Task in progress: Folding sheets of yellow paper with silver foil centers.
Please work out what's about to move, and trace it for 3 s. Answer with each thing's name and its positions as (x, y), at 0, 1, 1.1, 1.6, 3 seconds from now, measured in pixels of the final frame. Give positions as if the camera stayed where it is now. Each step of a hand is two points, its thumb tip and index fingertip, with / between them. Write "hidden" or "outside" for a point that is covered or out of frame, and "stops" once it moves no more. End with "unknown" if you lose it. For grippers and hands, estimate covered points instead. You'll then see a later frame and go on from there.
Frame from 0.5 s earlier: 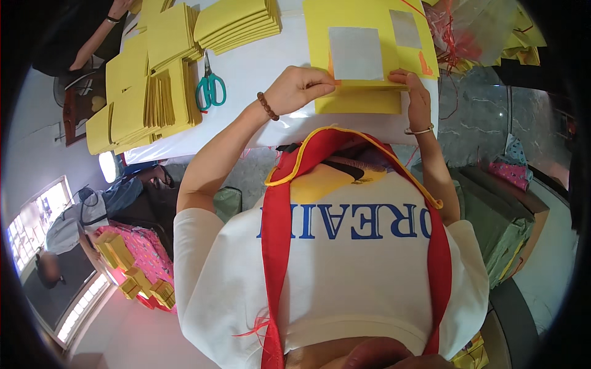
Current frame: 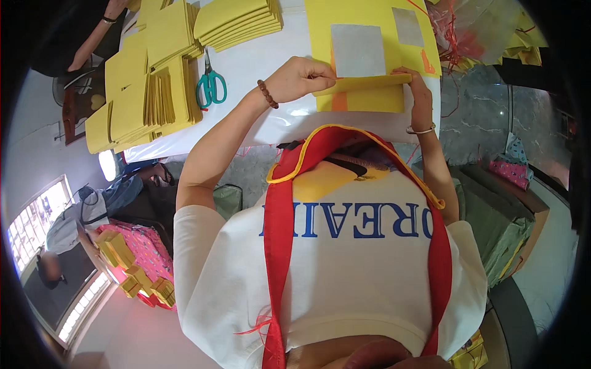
yellow paper sheet with silver foil center: (360, 57) (361, 75) (360, 74) (360, 57) (373, 56)
left hand: (330, 83)/(331, 84) (322, 93)/(330, 84) (323, 90)/(328, 81) (323, 59)/(308, 33) (364, 57)/(362, 28)
right hand: (409, 78)/(395, 73) (385, 101)/(385, 88) (384, 99)/(385, 86) (389, 72)/(392, 57) (385, 63)/(390, 48)

